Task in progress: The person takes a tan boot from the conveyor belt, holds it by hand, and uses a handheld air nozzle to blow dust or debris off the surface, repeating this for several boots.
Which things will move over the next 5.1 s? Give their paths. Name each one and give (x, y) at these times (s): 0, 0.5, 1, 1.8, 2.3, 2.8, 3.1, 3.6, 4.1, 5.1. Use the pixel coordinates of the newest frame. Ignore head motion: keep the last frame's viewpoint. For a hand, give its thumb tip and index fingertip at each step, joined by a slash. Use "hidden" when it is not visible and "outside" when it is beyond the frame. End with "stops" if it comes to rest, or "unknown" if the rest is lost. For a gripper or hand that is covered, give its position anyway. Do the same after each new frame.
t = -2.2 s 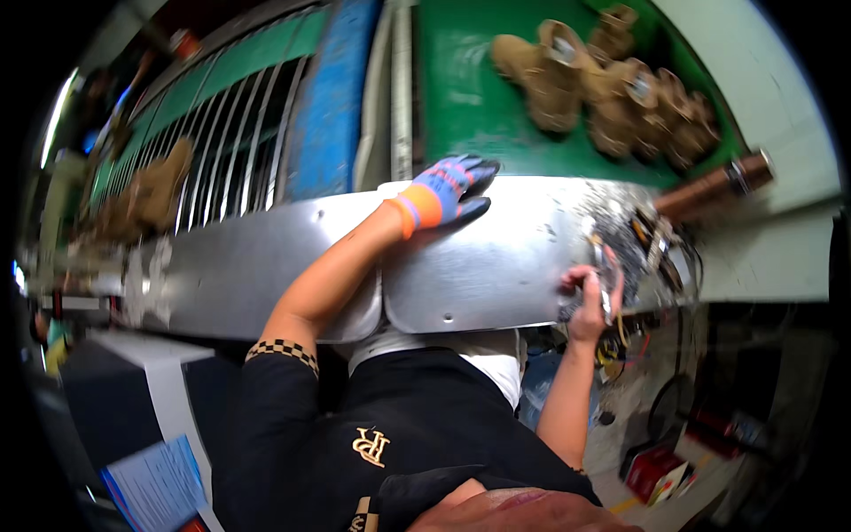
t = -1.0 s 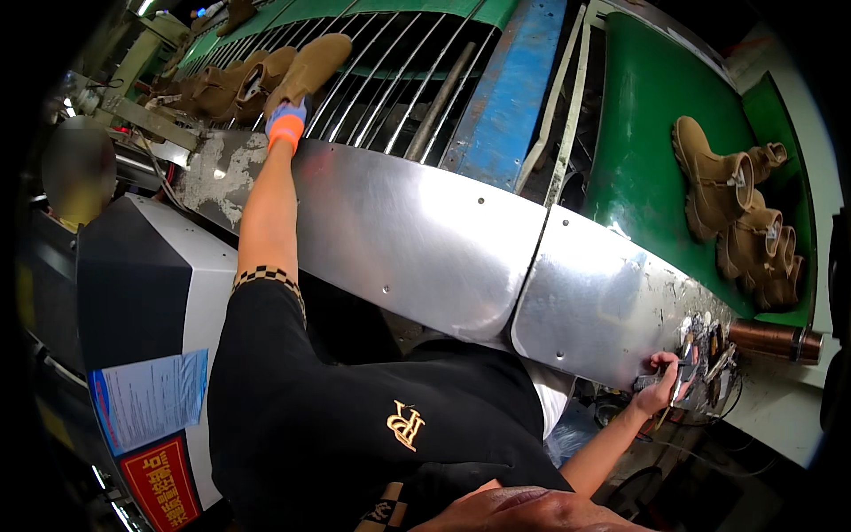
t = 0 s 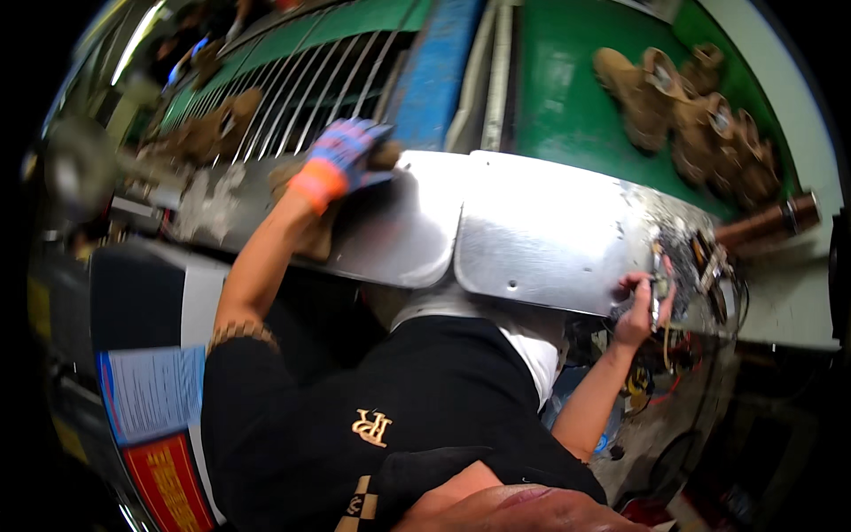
metal air nozzle gun with yellow hose: (656, 290) (660, 313) (529, 221) (510, 236) (504, 258) (480, 227) (469, 218) (471, 235) (498, 284) (548, 323)
tan suede boot: (319, 199) (360, 174) (363, 142) (398, 152) (409, 185) (384, 184) (383, 198) (402, 205) (417, 205) (439, 221)
left hand: (381, 171)/(385, 128) (369, 151)/(355, 86) (434, 127)/(431, 62) (412, 79)/(427, 44) (346, 80)/(373, 83) (288, 186)/(311, 183) (303, 237)/(324, 244) (351, 266)/(384, 291) (394, 266)/(434, 298) (523, 238)/(558, 285)
right hand: (646, 283)/(662, 259) (650, 307)/(669, 293) (506, 235)/(516, 177) (493, 244)/(503, 208) (492, 265)/(498, 232) (466, 228)/(471, 200) (456, 218)/(460, 191) (456, 234)/(461, 208) (484, 290)/(482, 262) (529, 326)/(551, 297)

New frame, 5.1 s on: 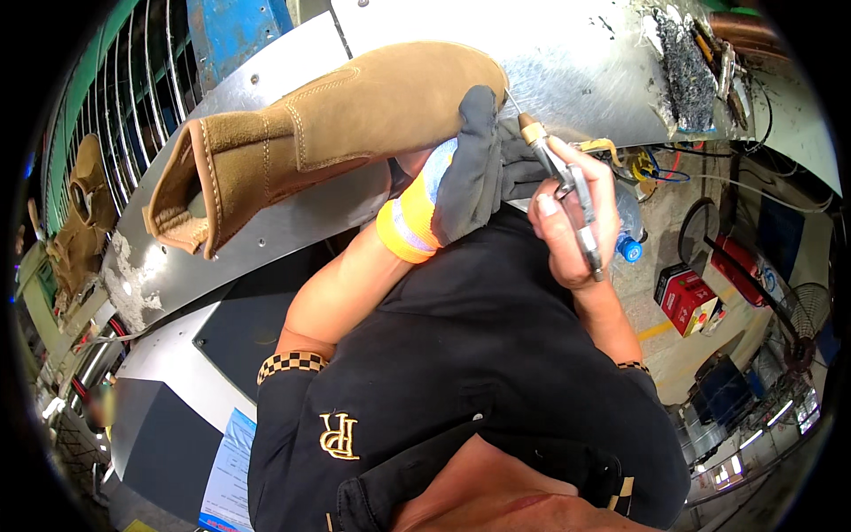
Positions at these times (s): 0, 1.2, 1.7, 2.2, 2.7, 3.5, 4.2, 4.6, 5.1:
metal air nozzle gun with yellow hose: (565, 186) (596, 80) (563, 190) (691, 116) (672, 104) (682, 95) (676, 102) (683, 112) (678, 95)
tan suede boot: (332, 130) (344, 123) (344, 123) (346, 152) hidden hidden hidden hidden hidden
tan suede boot: (90, 186) (90, 186) (90, 186) (90, 186) (90, 186) (94, 161) (120, 158) (175, 206) (143, 301)
left hand: (481, 84)/(557, 128) (177, 157)/(177, 99) (189, 160)/(191, 105) (232, 217)/(228, 195) unknown
right hand: (541, 200)/(553, 146) (583, 103)/(565, 111) (546, 189)/(554, 143) (686, 110)/(692, 89) (665, 102)/(674, 74) (677, 103)/(686, 76) (666, 94)/(675, 67) (672, 102)/(680, 69) (667, 102)/(680, 70)

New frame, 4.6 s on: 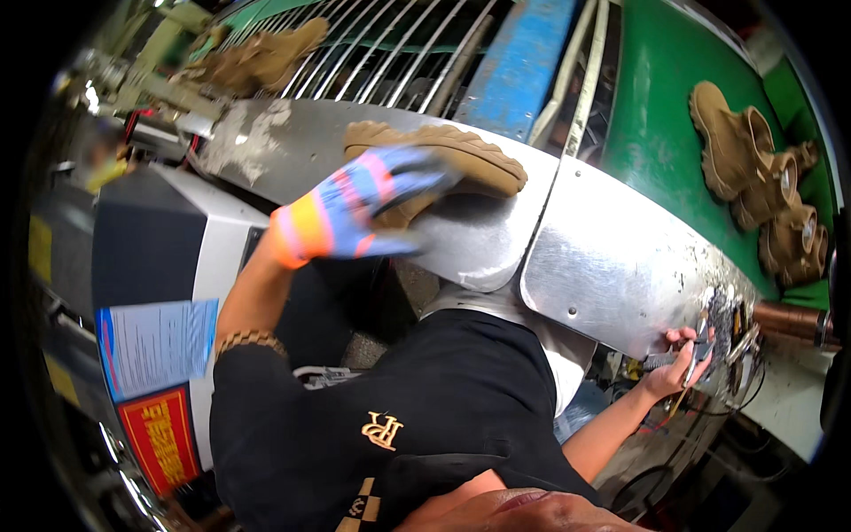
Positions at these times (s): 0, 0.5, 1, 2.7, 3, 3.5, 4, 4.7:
metal air nozzle gun with yellow hose: (694, 356) (698, 344) (646, 346) (580, 262) (563, 241) (557, 250) (567, 314) (631, 354)
tan suede boot: (432, 162) (453, 177) (570, 211) (474, 158) (443, 148) (470, 190) (504, 206) (536, 208)
left hand: (410, 241)/(447, 175) (454, 169)/(418, 69) (563, 131)/(585, 46) (397, 54)/(421, 61) (347, 129)/(366, 130) (406, 234)/(425, 249) (473, 260)/(497, 296) (575, 271)/(592, 324)
right hand: (691, 346)/(710, 327) (688, 345)/(709, 328) (635, 352)/(650, 310) (569, 258)/(573, 228) (548, 232)/(556, 205) (548, 241)/(554, 213) (554, 314)/(557, 283) (618, 348)/(620, 322)

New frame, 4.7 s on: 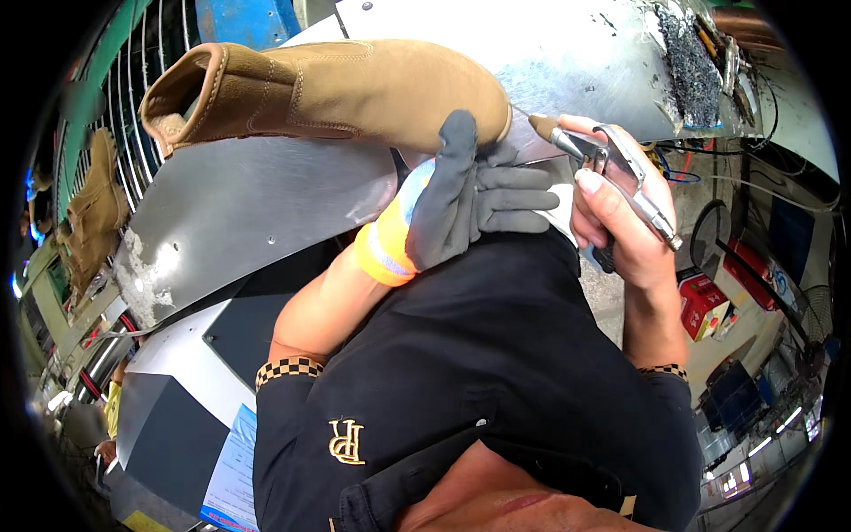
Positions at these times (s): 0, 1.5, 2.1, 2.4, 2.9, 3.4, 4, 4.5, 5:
metal air nozzle gun with yellow hose: (609, 170) (672, 87) (649, 50) (628, 66) (642, 91) (659, 127) (661, 140) stops
right hand: (586, 176)/(565, 131) (656, 73)/(663, 40) (639, 48)/(642, 22) (612, 70)/(626, 40) (623, 87)/(635, 57) (640, 124)/(663, 89) (642, 136)/(670, 107) stops

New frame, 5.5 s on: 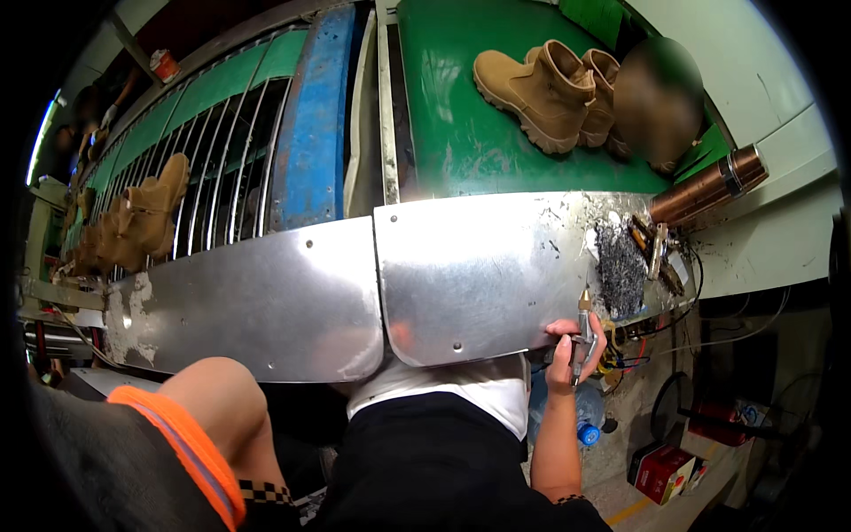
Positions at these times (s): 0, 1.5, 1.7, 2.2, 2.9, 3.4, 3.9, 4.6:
metal air nozzle gun with yellow hose: (582, 339) (588, 334) (595, 323) (593, 306) (581, 298) (575, 293) (583, 293) (522, 364)
tan suede boot: (156, 210) (156, 210) (156, 210) (174, 207) (270, 298) (246, 288) (347, 360) (366, 320)
left hand: (298, 488)/(278, 491) (204, 183)/(176, 133) (172, 200)/(146, 194) (156, 195)/(137, 201) (253, 383)/(255, 343) (340, 303)/(346, 262) (305, 313)/(274, 182) (345, 260)/(340, 137)
right hand: (569, 328)/(594, 303) (569, 331)/(594, 302) (582, 330)/(601, 293) (577, 314)/(598, 279) (569, 303)/(583, 269) (565, 295)/(576, 260) (571, 296)/(583, 261) (499, 383)/(504, 316)

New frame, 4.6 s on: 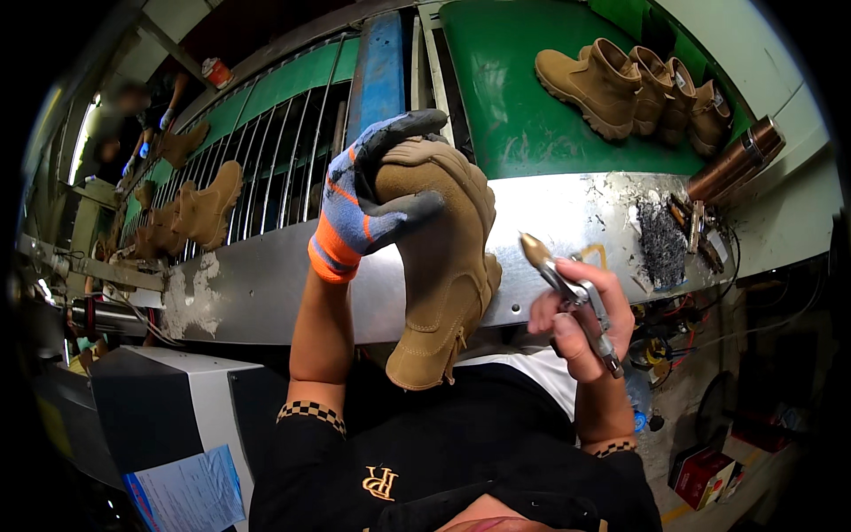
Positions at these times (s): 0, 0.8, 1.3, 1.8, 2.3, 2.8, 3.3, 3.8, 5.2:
metal air nozzle gun with yellow hose: (574, 301) (504, 315) (509, 315) (474, 288) (467, 300) (499, 336) (554, 341) (552, 347) (656, 270)
tan suede boot: (445, 259) (461, 224) (457, 252) (370, 260) (397, 264) (404, 259) (405, 266) (421, 272) (598, 144)
left hand: (435, 201)/(426, 114) (346, 146)/(387, 117) (304, 178)/(348, 182) (277, 300)/(296, 291) (362, 340)/(397, 352) (388, 331)/(437, 350) (453, 309)/(502, 340) (498, 278)/(547, 314) (478, 101)/(495, 88)
right hand: (555, 318)/(559, 259) (487, 329)/(490, 289) (499, 324)/(492, 291) (462, 290)/(460, 260) (454, 303)/(455, 272) (486, 344)/(478, 310) (535, 348)/(528, 323) (534, 350)/(544, 314) (650, 272)/(659, 247)

